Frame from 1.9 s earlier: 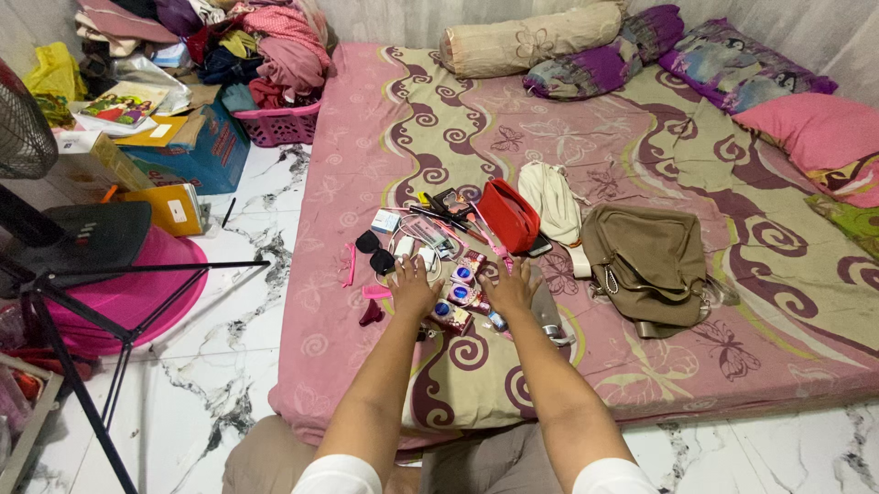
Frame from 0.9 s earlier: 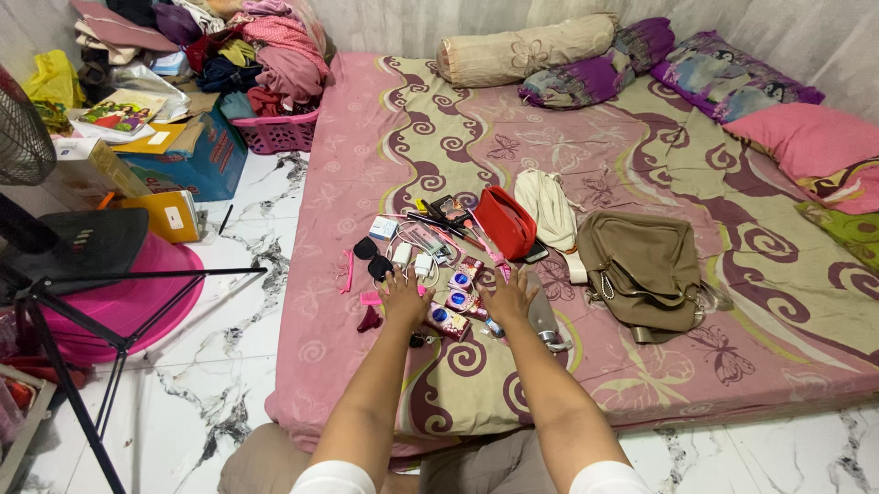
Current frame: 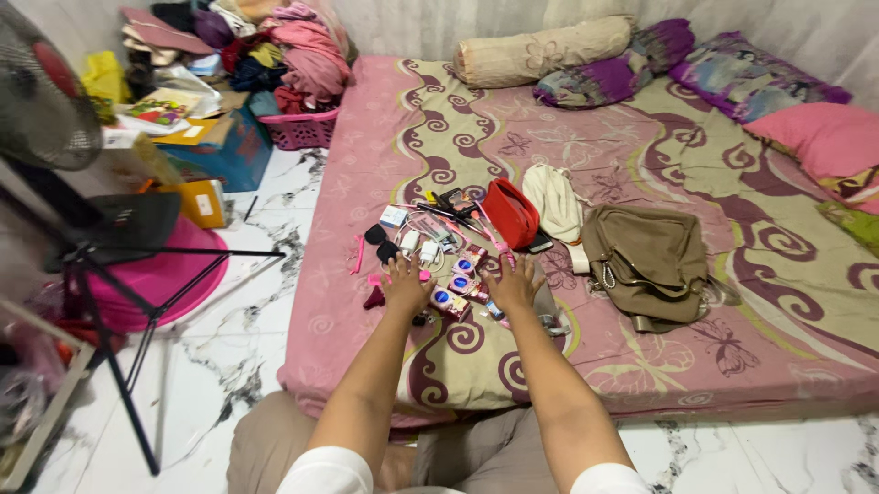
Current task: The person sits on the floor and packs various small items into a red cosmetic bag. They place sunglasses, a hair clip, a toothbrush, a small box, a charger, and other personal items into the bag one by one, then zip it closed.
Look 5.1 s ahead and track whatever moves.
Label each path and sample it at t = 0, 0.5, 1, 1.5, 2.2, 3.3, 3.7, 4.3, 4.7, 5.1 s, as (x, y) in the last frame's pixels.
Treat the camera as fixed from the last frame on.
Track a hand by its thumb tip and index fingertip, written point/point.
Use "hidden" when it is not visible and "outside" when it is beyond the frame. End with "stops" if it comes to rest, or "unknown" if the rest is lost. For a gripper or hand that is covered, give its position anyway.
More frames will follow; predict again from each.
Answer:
red cosmetic bag: (510, 214) (510, 214) (510, 214) (510, 214) (510, 214) (492, 202) (492, 211) (444, 215) (409, 233) (380, 262)
left hand: (435, 281)/(413, 254) (430, 284)/(402, 256) (443, 292)/(413, 263) (444, 265)/(421, 238) (421, 259)/(406, 238) (496, 230)/(486, 215) (488, 224)/(483, 227) (424, 224)/(412, 209) (385, 230)/(388, 214) (354, 253)/(353, 243)
right hand: (484, 274)/(504, 255) (482, 286)/(502, 262) (463, 288)/(485, 262) (463, 282)/(482, 257) (436, 252)/(454, 234) (513, 216)/(521, 208) (504, 222)/(506, 228) (470, 230)/(472, 226) (430, 247)/(439, 217) (404, 252)/(397, 229)

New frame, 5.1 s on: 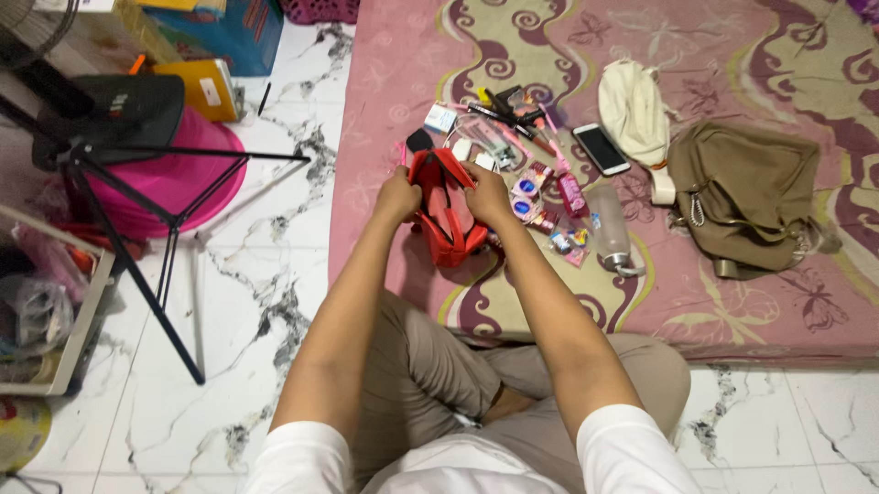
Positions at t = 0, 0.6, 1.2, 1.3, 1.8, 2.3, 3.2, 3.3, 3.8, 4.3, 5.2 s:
red cosmetic bag: (445, 206) (416, 225) (477, 225) (473, 219) (464, 216) (461, 222) (461, 209) (462, 209) (458, 213) (457, 219) (472, 199)
thin black makeup pencil: hidden hidden hidden hidden hidden hidden (490, 196) (501, 181) (455, 223) (445, 253) hidden
left hand: (412, 190)/(408, 175) (399, 224)/(387, 180) (440, 230)/(456, 211) (437, 237)/(447, 217) (437, 261)/(446, 207) (429, 250)/(453, 210) (440, 236)/(449, 215) (441, 229)/(448, 213) (425, 252)/(449, 210) (422, 260)/(446, 223) (448, 241)/(455, 205)
right hand: (467, 188)/(461, 161) (437, 227)/(439, 225) (492, 236)/(487, 221) (483, 230)/(482, 214) (455, 252)/(450, 245) (459, 273)/(454, 269) (506, 210)/(498, 200) (513, 206)/(503, 196) (482, 241)/(474, 230) (469, 254)/(464, 257) (502, 159)/(501, 154)

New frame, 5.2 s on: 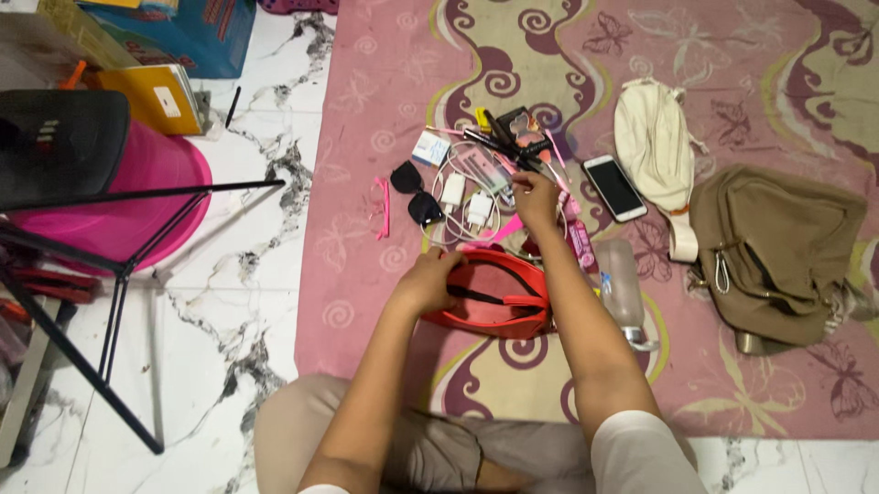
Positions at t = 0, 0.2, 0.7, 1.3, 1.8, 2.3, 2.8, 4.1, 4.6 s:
pink false eyelash case: (482, 167) (482, 169) (493, 174) (510, 195) (499, 231) (483, 286) stops
left hand: (454, 310)/(463, 262) (454, 306)/(461, 261) (458, 309)/(462, 257) (449, 297)/(460, 267) (443, 282)/(450, 257) (444, 279)/(457, 256) (446, 284)/(451, 273) (452, 283)/(458, 278) (453, 283)/(459, 277)
right hand: (516, 185)/(515, 178) (501, 182)/(510, 169) (499, 193)/(512, 180) (532, 210)/(533, 194) (526, 250)/(526, 233) (514, 293)/(514, 276) (502, 285)/(497, 278) (539, 155)/(554, 145) (529, 152)/(550, 138)

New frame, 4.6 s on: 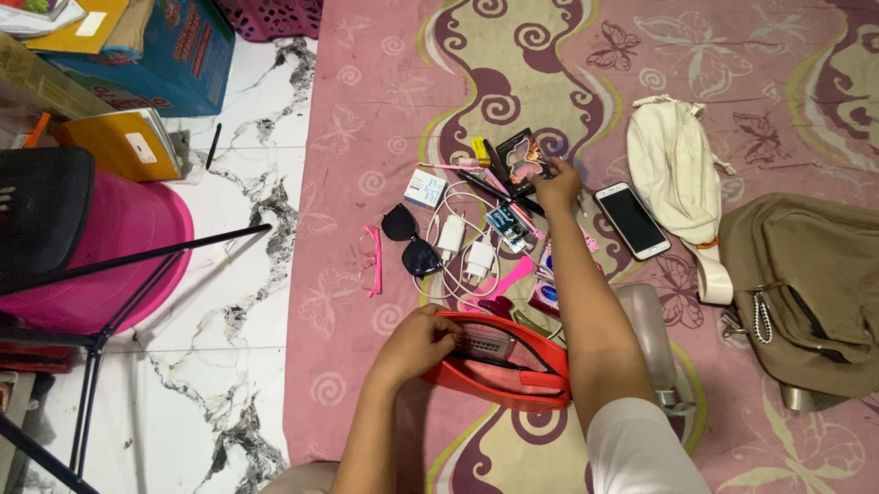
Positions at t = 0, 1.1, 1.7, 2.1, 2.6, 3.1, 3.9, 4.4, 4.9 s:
red cosmetic bag: (497, 360) (491, 354) (495, 358) (491, 353) (478, 353) (477, 354) (497, 355) stops
black butterfly makeup palette: (523, 161) (526, 254) (490, 333) (484, 337) (473, 340) (468, 339) (483, 342) stops
left hand: (450, 341)/(457, 331) (440, 330)/(443, 325) (439, 330)/(448, 314) (444, 348)/(446, 309) (445, 351)/(449, 311) (445, 352)/(450, 316) (454, 339)/(459, 318) stops
right hand: (529, 173)/(552, 156) (564, 275)/(559, 245) (529, 332)/(525, 302) (522, 343)/(513, 318) (493, 350)/(493, 328) (492, 345)/(497, 335) (527, 202)/(526, 192) (498, 181)/(512, 168) (524, 180)/(523, 173)

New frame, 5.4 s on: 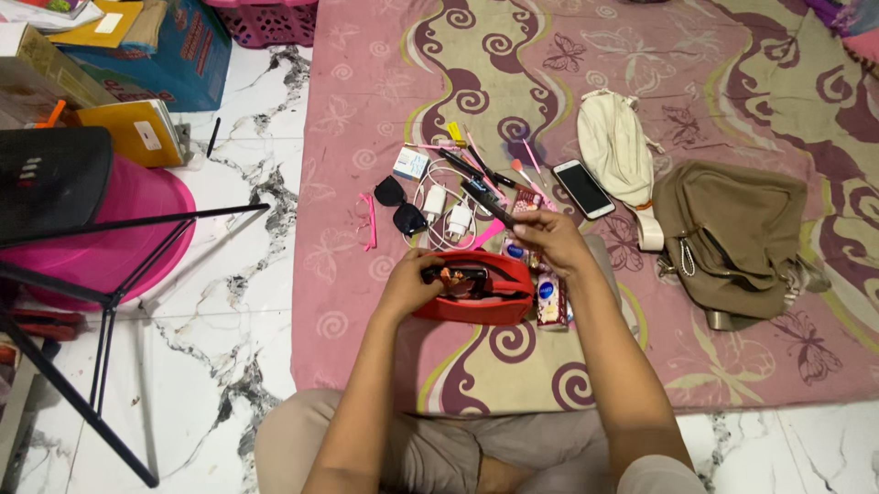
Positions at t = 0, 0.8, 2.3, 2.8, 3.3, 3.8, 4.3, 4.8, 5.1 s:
dark mascara tube: (489, 204) (467, 293) (466, 313) (466, 313) hidden hidden hidden hidden hidden
black eyeliner pen: (464, 163) (464, 163) (461, 179) (492, 160) (514, 196) (488, 248) (477, 282) (468, 313) (468, 313)
left hand: (437, 284)/(440, 262) (437, 297)/(440, 259) (454, 308)/(454, 260) (450, 302)/(452, 255) (446, 298)/(451, 258) (439, 303)/(451, 262) (436, 305)/(451, 263) (441, 303)/(451, 265) (447, 299)/(452, 264)
right hand: (518, 229)/(514, 218) (491, 296)/(488, 283) (485, 199)/(490, 192) (509, 193)/(505, 181) (515, 239)/(510, 225) (507, 277)/(500, 262) (483, 305)/(473, 299) (477, 277)/(469, 271) (506, 196)/(503, 188)

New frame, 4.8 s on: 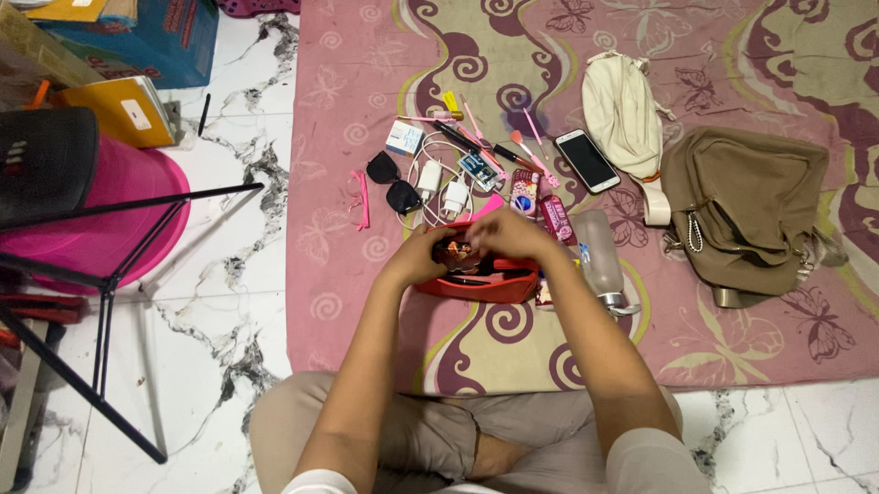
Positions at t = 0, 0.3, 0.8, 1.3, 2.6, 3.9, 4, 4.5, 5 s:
brown lip gloss with black cap: (515, 158) (506, 151) (504, 154) (509, 142) (483, 243) hidden hidden hidden hidden
long black cosmetic tube: (457, 137) (457, 137) (457, 137) (457, 137) (457, 137) (457, 137) (457, 137) (458, 145) (476, 109)
right hand: (479, 243)/(471, 237) (511, 159)/(508, 151) (507, 163)/(499, 148) (522, 143)/(527, 128) (489, 246)/(487, 237) (477, 197)/(476, 192) (481, 166)/(480, 159) (473, 166)/(476, 156) (502, 131)/(489, 128)

